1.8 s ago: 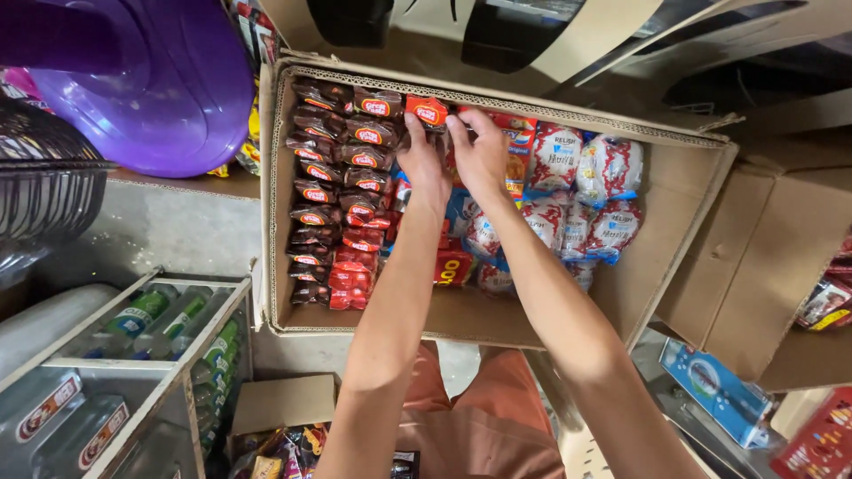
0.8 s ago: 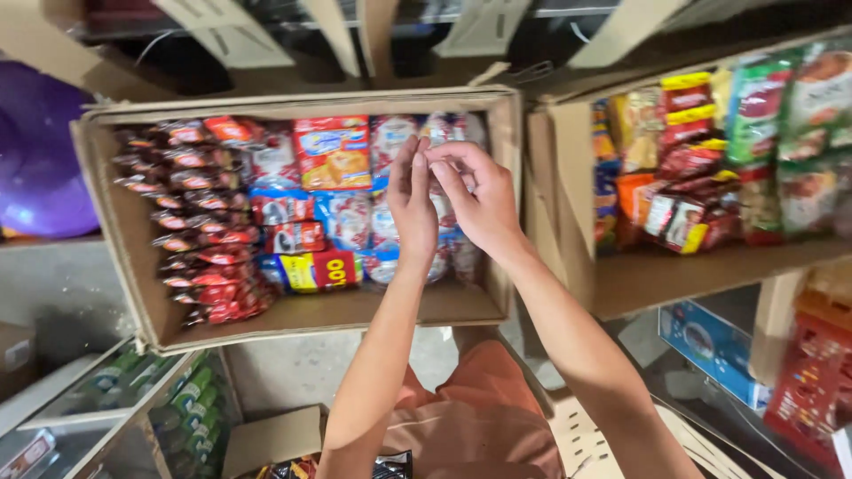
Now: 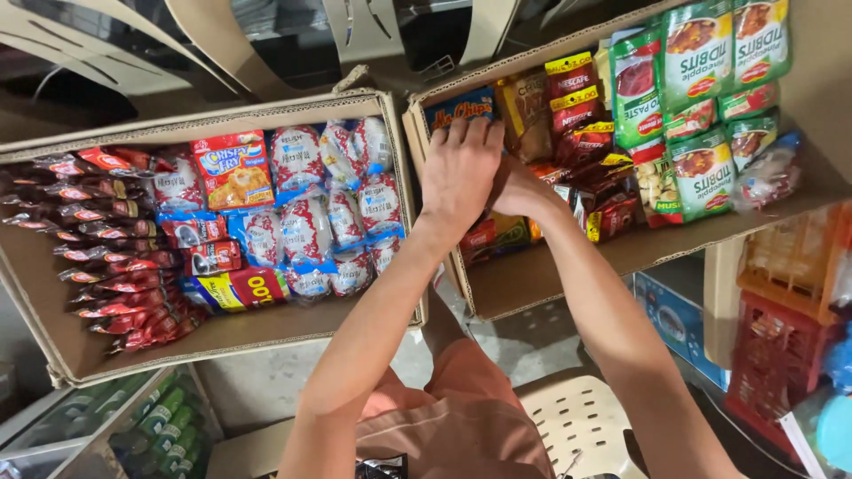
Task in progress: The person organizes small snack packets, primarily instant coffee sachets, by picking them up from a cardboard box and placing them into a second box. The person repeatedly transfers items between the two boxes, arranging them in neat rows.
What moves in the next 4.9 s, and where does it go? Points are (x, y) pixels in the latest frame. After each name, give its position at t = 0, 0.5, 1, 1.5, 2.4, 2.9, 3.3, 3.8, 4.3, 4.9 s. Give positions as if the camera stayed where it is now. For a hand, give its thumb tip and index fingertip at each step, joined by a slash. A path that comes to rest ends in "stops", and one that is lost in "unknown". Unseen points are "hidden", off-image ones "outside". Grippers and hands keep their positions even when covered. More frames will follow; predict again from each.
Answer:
red Great Taste coffee sachet: hidden (531, 135) (430, 158) (218, 214) (150, 197) (157, 192) (150, 196) (155, 193) (122, 177) (122, 177)
left hand: (482, 154)/(493, 124) (513, 139)/(486, 123) (417, 174)/(399, 161) (198, 231)/(188, 216) (144, 209)/(173, 203) (165, 189)/(193, 192) (150, 196)/(185, 191) (156, 192)/(187, 187) (147, 203)/(175, 198) (255, 192)/(257, 172)
right hand: (499, 173)/(498, 148) (551, 122)/(551, 118) (457, 170)/(468, 167) (260, 224)/(266, 203) (171, 206)/(173, 180) (172, 202)/(165, 160) (146, 173)/(178, 162) (151, 176)/(190, 159) (176, 179)/(200, 167) (275, 182)/(285, 160)

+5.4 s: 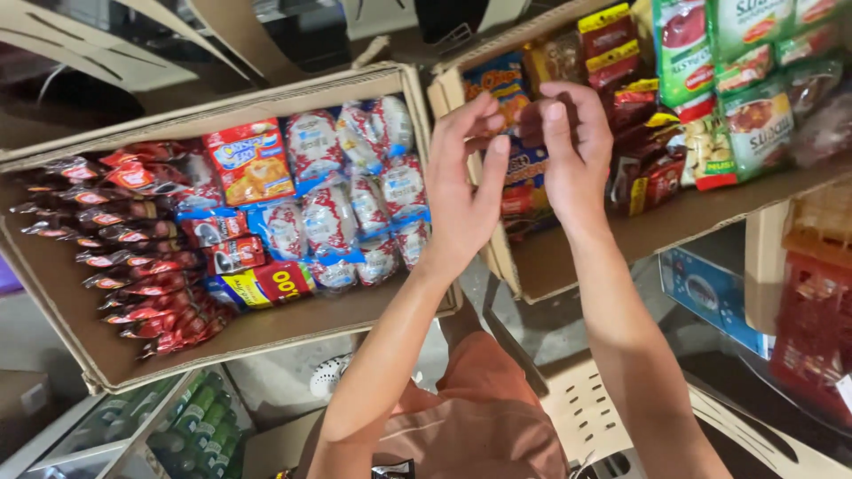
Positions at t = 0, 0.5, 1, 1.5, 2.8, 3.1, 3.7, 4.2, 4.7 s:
red Great Taste coffee sachet: hidden hidden (607, 82) (583, 77) (136, 237) (142, 214) (159, 203) (168, 199) (154, 199)
left hand: (501, 140)/(485, 97) (564, 103)/(567, 67) (591, 94)/(571, 76) (534, 112)/(506, 97) (146, 245)/(152, 236) (153, 232)/(149, 226) (158, 203)/(183, 193) (180, 203)/(192, 193) (189, 253)/(189, 238)
right hand: (550, 105)/(543, 89) (524, 184)/(528, 164) (615, 90)/(616, 92) (654, 89)/(643, 91) (178, 242)/(181, 210) (183, 212)/(185, 189) (199, 206)/(196, 168) (202, 207)/(200, 165) (217, 260)/(217, 229)

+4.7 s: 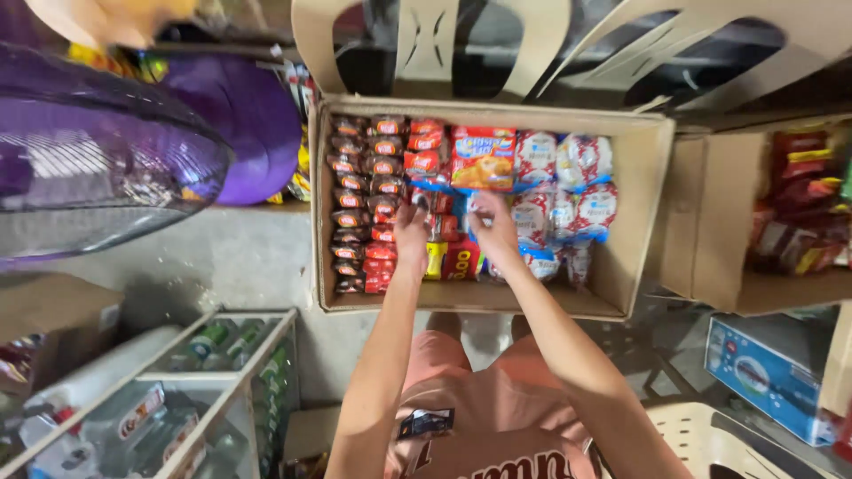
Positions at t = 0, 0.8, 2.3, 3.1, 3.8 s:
red and yellow Nescafe sachet: hidden hidden outside outside (774, 254)
left hand: (423, 208)/(417, 197) (603, 249)/(589, 227) (829, 234)/(815, 221) outside (756, 268)/(739, 245)
right hand: (471, 216)/(483, 190) (705, 289)/(709, 273) outside outside (804, 239)/(787, 241)

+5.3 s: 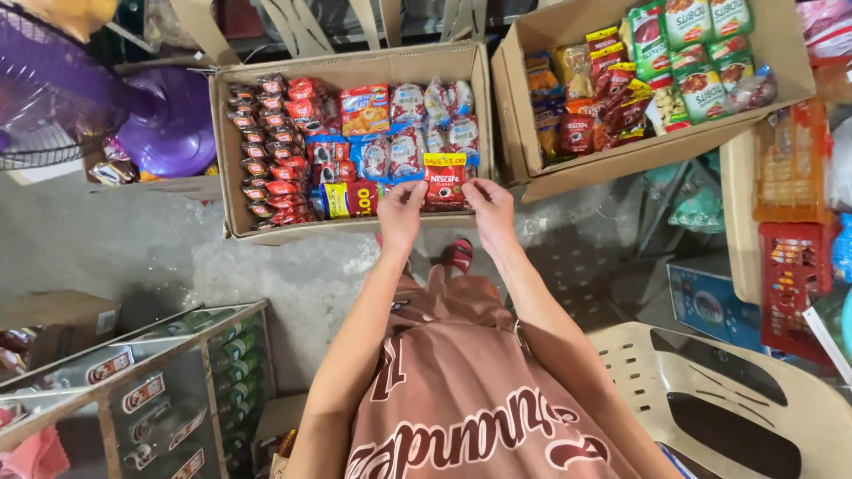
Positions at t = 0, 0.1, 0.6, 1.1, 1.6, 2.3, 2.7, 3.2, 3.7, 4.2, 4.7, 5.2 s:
red and yellow Nescafe sachet: (445, 181) (440, 181) (389, 176) (334, 169) (343, 161) (337, 149) (338, 151) (311, 135) stops
left hand: (423, 185)/(424, 185) (419, 188)/(421, 188) (361, 183)/(362, 183) (294, 162)/(295, 157) (327, 156)/(333, 155) (317, 145)/(331, 137) (321, 152)/(334, 143) (321, 151)/(333, 152) (305, 162)/(323, 163) (401, 180)/(421, 178) (531, 189)/(548, 192) (659, 145)/(671, 149)
right hand: (464, 186)/(463, 182) (462, 186)/(461, 182) (400, 178)/(400, 173) (317, 163)/(327, 152) (323, 151)/(327, 145) (321, 142)/(331, 114) (323, 144)/(337, 118) (328, 153)/(341, 133) (347, 190)/(358, 182) (445, 219)/(448, 208) (548, 235)/(550, 225) (673, 193)/(668, 185)

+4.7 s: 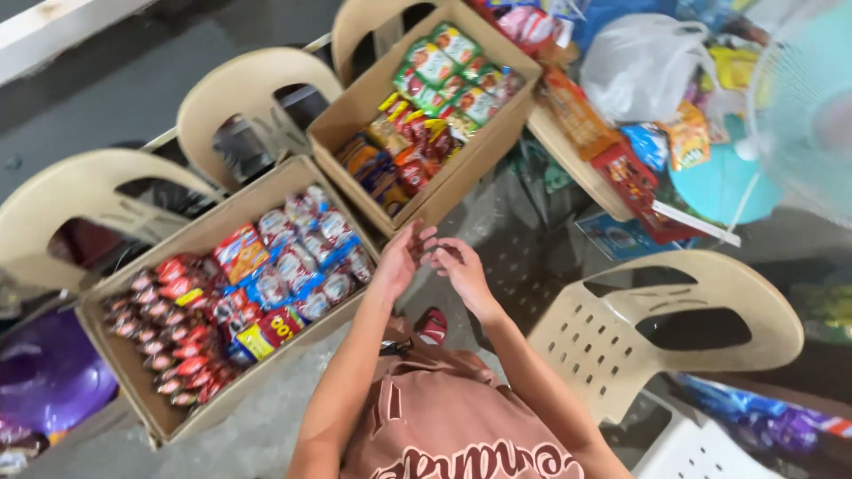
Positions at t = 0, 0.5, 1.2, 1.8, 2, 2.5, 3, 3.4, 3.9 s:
red and yellow Nescafe sachet: hidden hidden hidden hidden hidden hidden (480, 61) (486, 38) (488, 55)
left hand: (407, 227)/(422, 220) (468, 144)/(480, 140) (465, 89)/(466, 86) (479, 55)/(472, 59) (485, 63)/(463, 52) (484, 63)/(461, 58) (477, 65)/(465, 67) (473, 56)/(467, 62) (486, 63)/(477, 65)
right hand: (441, 251)/(439, 242) (499, 168)/(495, 164) (505, 72)/(503, 69) (510, 34)/(507, 36) (511, 46)/(503, 44) (513, 63)/(495, 50) (521, 55)/(504, 50) (510, 20)/(502, 12) (497, 41)/(496, 48)

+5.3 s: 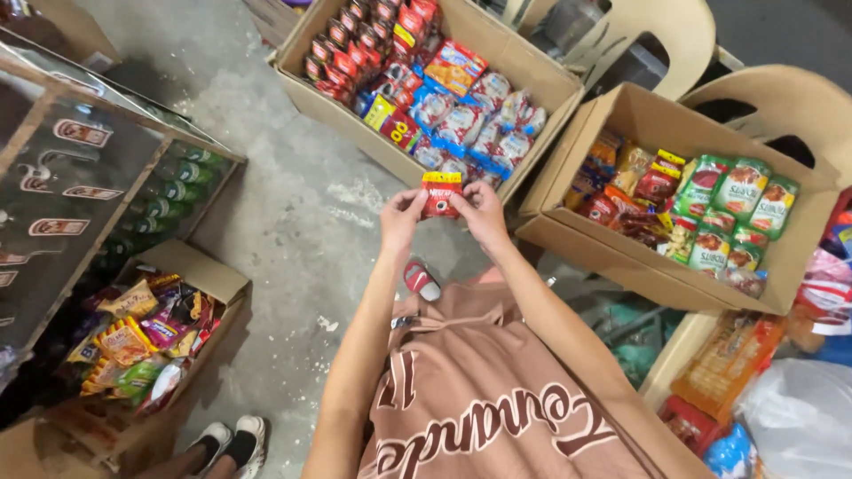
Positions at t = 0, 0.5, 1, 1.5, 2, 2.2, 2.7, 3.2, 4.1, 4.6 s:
red and yellow Nescafe sachet: (441, 194) (371, 156) (350, 86) outside outside outside outside outside outside outside
left hand: (422, 193)/(425, 192) (376, 167)/(378, 167) (352, 123)/(351, 125) (353, 68)/(350, 69) (374, 71)/(375, 70) (380, 73)/(382, 62) (403, 73)/(407, 67) (404, 72)/(406, 69) (386, 84)/(394, 77) (396, 81)/(408, 79)
right hand: (453, 197)/(462, 194) (406, 167)/(413, 152) (377, 118)/(383, 106) (377, 66)/(386, 56) (394, 68)/(401, 65) (406, 69)/(411, 66) (414, 64)/(419, 62) (417, 62)/(425, 58) (395, 87)/(403, 85) (417, 112)/(423, 111)

